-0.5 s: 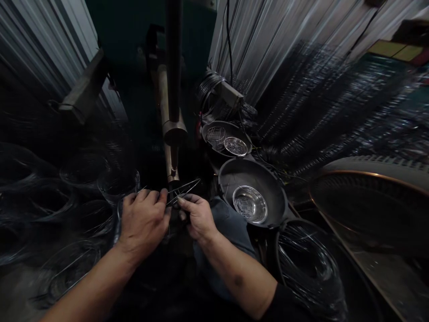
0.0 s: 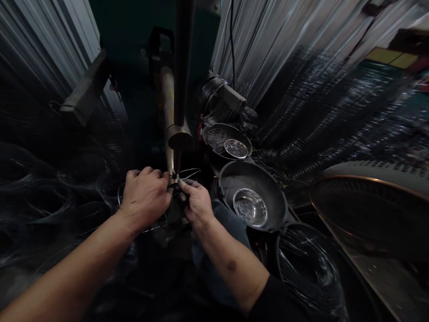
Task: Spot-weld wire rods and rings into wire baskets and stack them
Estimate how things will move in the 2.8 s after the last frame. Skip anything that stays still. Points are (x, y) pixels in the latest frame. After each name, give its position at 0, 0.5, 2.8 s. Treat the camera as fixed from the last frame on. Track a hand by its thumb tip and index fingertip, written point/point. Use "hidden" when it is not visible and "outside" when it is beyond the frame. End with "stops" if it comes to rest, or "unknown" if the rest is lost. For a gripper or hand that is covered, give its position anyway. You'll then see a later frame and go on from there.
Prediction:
round wire basket frame: (156, 197) (156, 198) (45, 309)
left hand: (170, 186)/(167, 183) (171, 183)/(166, 184) outside
right hand: (177, 182)/(181, 182) (179, 181)/(181, 182) (188, 268)/(187, 271)

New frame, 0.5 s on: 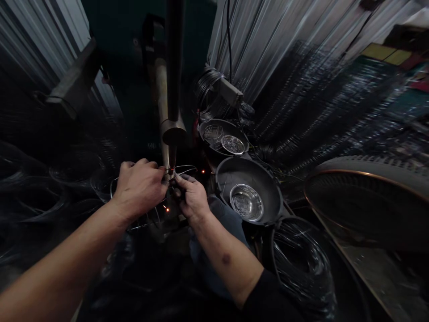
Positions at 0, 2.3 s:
round wire basket frame: (151, 194) (41, 306)
left hand: (166, 179)/(161, 180) outside
right hand: (175, 177)/(177, 177) (185, 263)/(184, 265)

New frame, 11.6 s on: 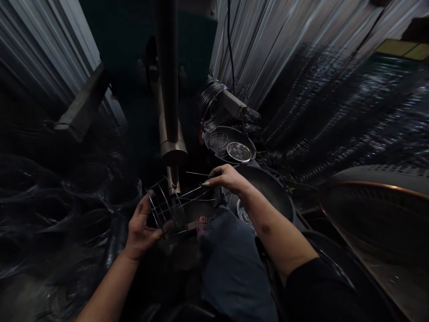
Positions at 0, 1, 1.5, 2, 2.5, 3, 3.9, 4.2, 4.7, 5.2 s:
round wire basket frame: (168, 207) (167, 198) (169, 196) (170, 196) (171, 198) (169, 197) (168, 192) (169, 190) (172, 189) (172, 192)
bent wire rod: (198, 182) (193, 174) (193, 172) (194, 170) (209, 164) (191, 175) (190, 168) stops
left hand: (170, 219)/(151, 191) (168, 210)/(150, 183) (169, 208)/(149, 180) (170, 208)/(151, 181) (171, 211)/(150, 182) (169, 210)/(147, 182) (169, 204)/(149, 178) (170, 202)/(150, 176) (170, 203)/(151, 177) (172, 204)/(154, 178)
right hand: (203, 185)/(209, 182) (201, 176)/(208, 173) (201, 174)/(208, 171) (202, 172)/(207, 171) (218, 166)/(219, 164) (193, 185)/(196, 182) (194, 178)/(199, 175) (194, 177)/(199, 174) (200, 171)/(204, 170) (200, 172)/(205, 172)

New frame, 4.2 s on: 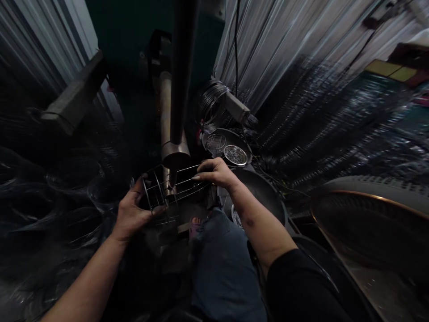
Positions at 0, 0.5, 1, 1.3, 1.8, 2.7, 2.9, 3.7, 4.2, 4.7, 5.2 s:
round wire basket frame: (166, 191) (168, 190) (168, 193) (167, 208) (160, 270) (159, 249) (158, 249) (166, 218) (165, 208) (163, 200) (165, 200)
bent wire rod: (189, 168) (191, 167) (190, 168) (192, 182) hidden hidden hidden hidden hidden hidden hidden
left hand: (166, 204)/(145, 175) (165, 205)/(146, 176) (167, 205)/(150, 177) (164, 224)/(144, 189) (133, 274)/(129, 256) (159, 273)/(136, 240) unknown
right hand: (193, 178)/(197, 175) (199, 173)/(203, 172) (198, 174)/(203, 173) (203, 188)/(207, 181) (172, 265)/(172, 260) (189, 210)/(187, 204) (181, 234)/(180, 230) (192, 185)/(196, 190) (184, 180)/(189, 185) (181, 171)/(186, 177) (181, 168)/(185, 175)

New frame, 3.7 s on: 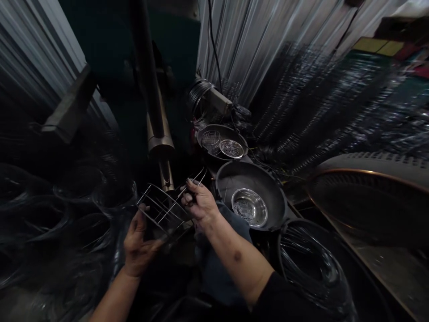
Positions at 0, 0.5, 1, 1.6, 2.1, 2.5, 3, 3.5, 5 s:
round wire basket frame: (164, 211) (163, 203) (161, 196) (163, 196) (163, 200) (160, 194) (161, 192) (160, 192) (171, 284)
left hand: (168, 229)/(142, 206) (167, 223)/(144, 202) (168, 215)/(143, 193) (171, 213)/(146, 189) (169, 217)/(141, 194) (167, 212)/(143, 190) (167, 208)/(145, 189) (168, 208)/(146, 188) (176, 237)/(169, 238)
right hand: (185, 179)/(190, 184) (177, 175)/(183, 180) (174, 167)/(180, 173) (174, 165)/(179, 171) (182, 169)/(187, 172) (176, 163)/(181, 168) (176, 162)/(181, 166) (175, 160)/(180, 165) (171, 297)/(167, 295)

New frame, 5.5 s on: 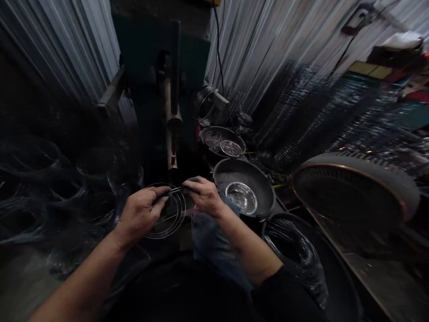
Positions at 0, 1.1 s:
round wire basket frame: (163, 211) (176, 206)
left hand: (168, 196)/(172, 189) (164, 159)/(169, 161)
right hand: (186, 189)/(179, 186) (180, 157)/(177, 158)

